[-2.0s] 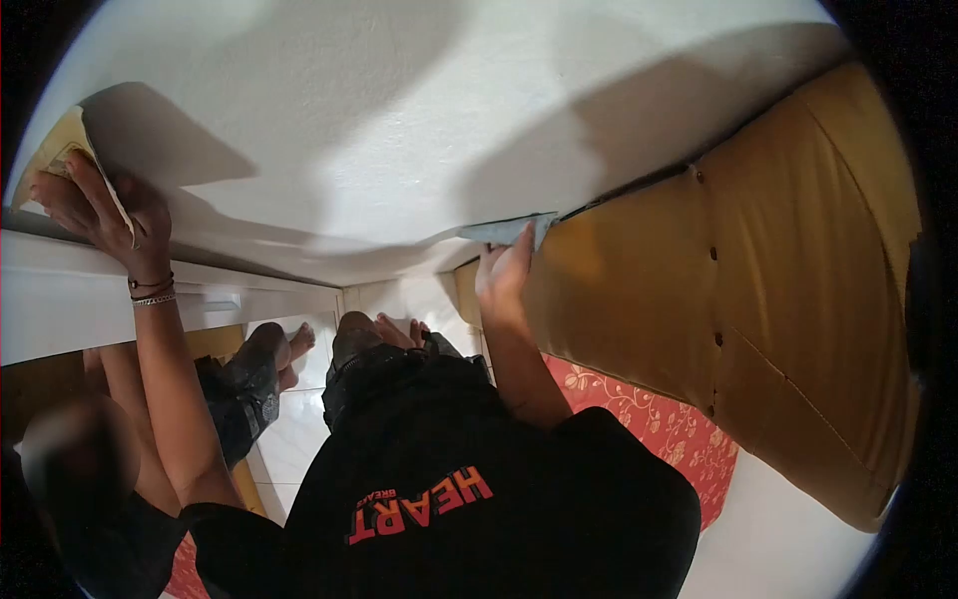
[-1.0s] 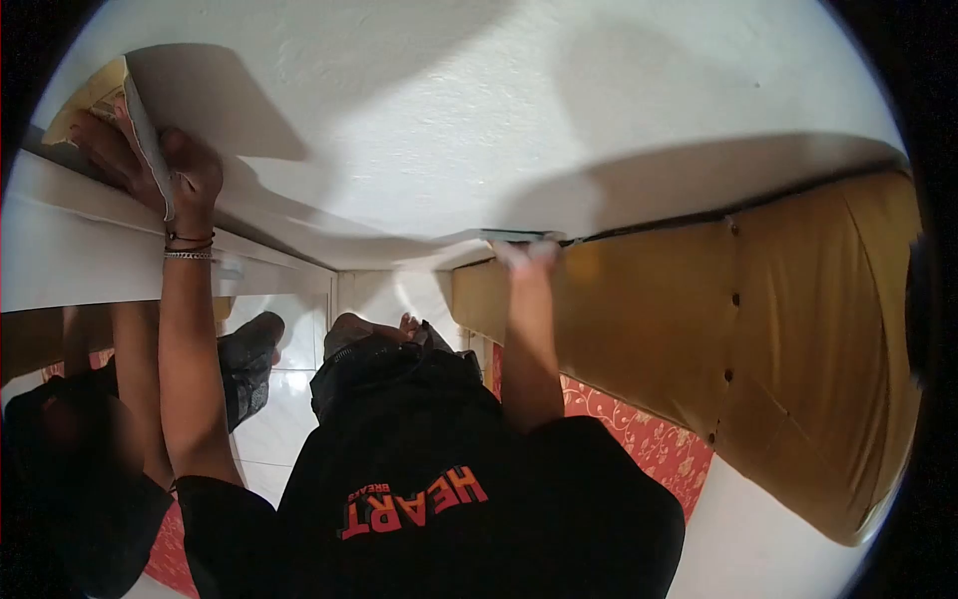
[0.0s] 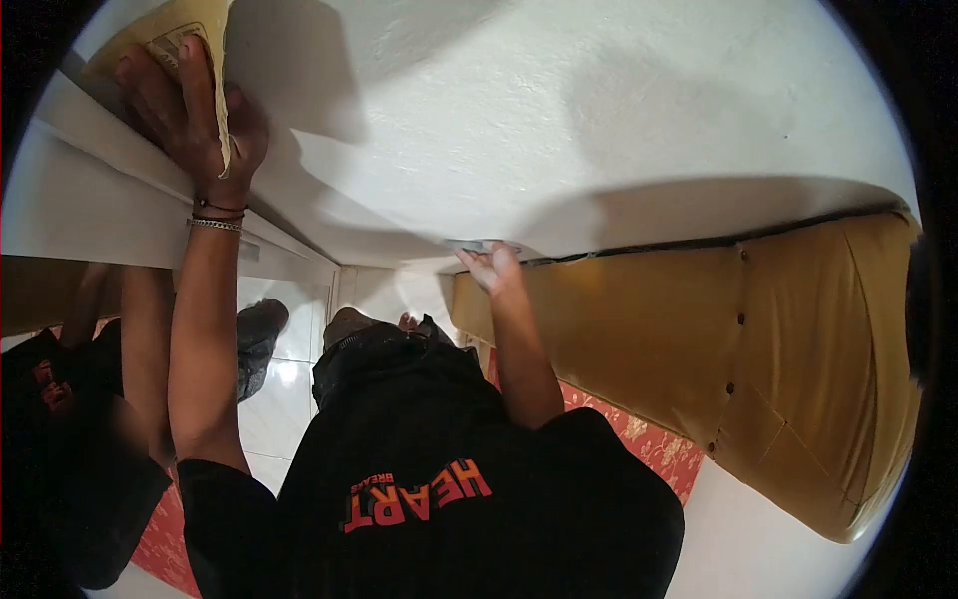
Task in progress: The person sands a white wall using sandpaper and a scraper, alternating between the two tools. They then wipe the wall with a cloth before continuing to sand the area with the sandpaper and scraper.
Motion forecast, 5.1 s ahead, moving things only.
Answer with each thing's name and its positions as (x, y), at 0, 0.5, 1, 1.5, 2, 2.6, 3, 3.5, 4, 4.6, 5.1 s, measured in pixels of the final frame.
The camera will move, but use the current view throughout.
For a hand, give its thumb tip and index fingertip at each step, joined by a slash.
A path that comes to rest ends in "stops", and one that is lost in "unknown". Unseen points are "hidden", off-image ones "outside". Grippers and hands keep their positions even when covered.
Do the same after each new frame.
yellow and gray sandpaper sheet: (183, 48) (184, 57) (198, 76) (190, 67) (193, 67) (211, 69) (215, 68) (212, 58) (202, 64) (195, 62) (189, 75)
yellow and gray sandpaper sheet: (482, 246) (456, 248) (451, 246) (424, 245) (387, 246) (344, 234) (336, 246) (299, 226) (421, 254) (419, 240) (425, 243)
left hand: (229, 90)/(201, 45) (232, 77)/(194, 34) (225, 85)/(187, 28) (235, 92)/(188, 35) (225, 89)/(187, 30) (223, 77)/(189, 23) (227, 85)/(184, 45) (245, 81)/(199, 38) (243, 79)/(202, 44) (229, 82)/(196, 43) (222, 90)/(192, 51)
right hand: (485, 237)/(481, 228) (464, 246)/(459, 233) (452, 240)/(448, 229) (417, 243)/(415, 233) (383, 240)/(378, 230) (349, 228)/(343, 221) (324, 236)/(320, 226) (305, 213)/(294, 208) (409, 246)/(416, 239) (428, 231)/(427, 224) (435, 230)/(439, 226)

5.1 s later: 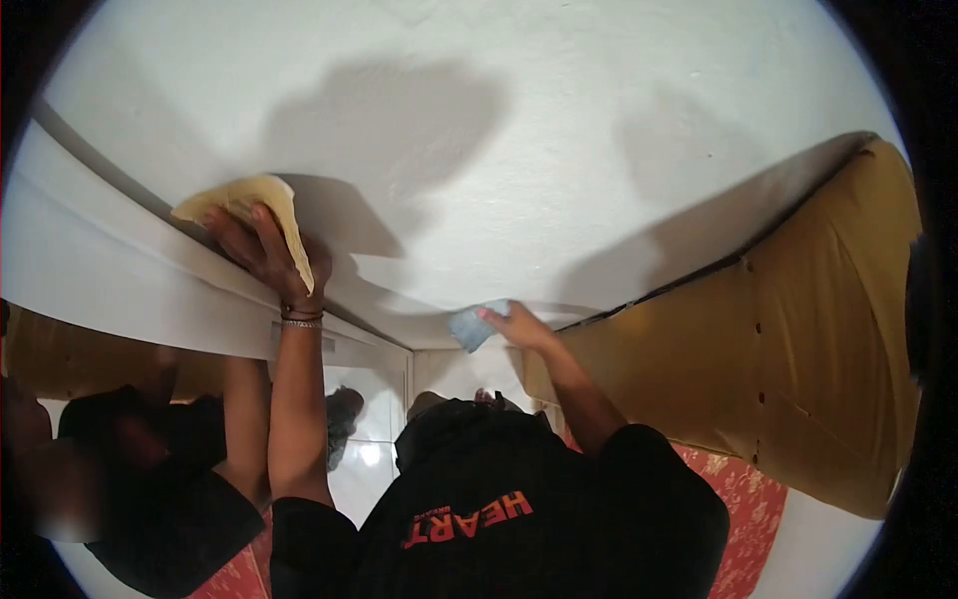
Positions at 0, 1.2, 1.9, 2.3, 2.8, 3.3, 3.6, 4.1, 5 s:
yellow and gray sandpaper sheet: (479, 323) outside hidden hidden (527, 94) outside outside hidden hidden
right hand: (485, 310)/(490, 306) (624, 39)/outside unknown

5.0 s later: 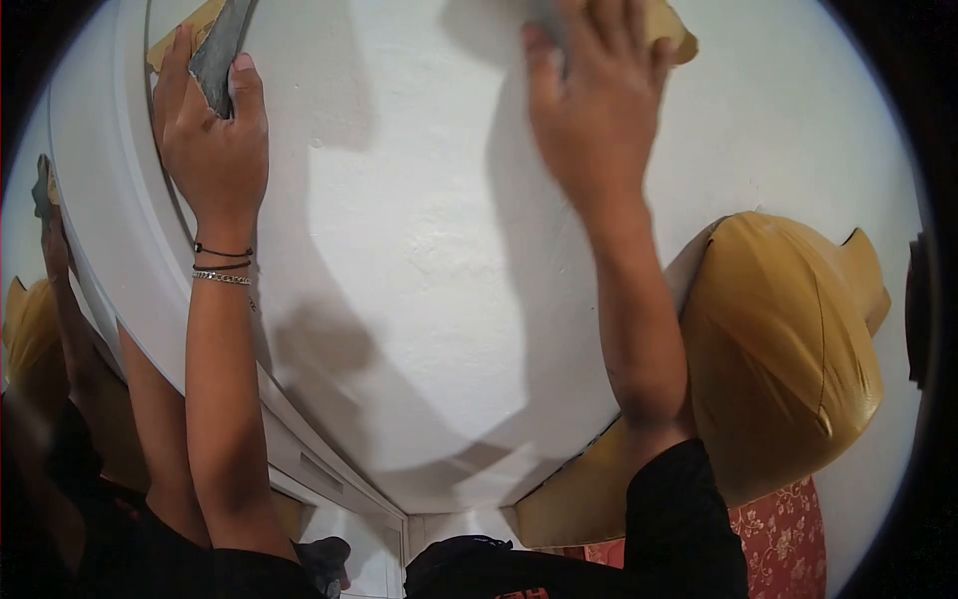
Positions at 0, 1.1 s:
yellow and gray sandpaper sheet: (210, 45) (228, 26)
yellow and gray sandpaper sheet: (617, 22) (640, 81)
left hand: (249, 56)/(209, 34) (268, 53)/(252, 1)
right hand: (512, 63)/outside (607, 165)/(610, 94)

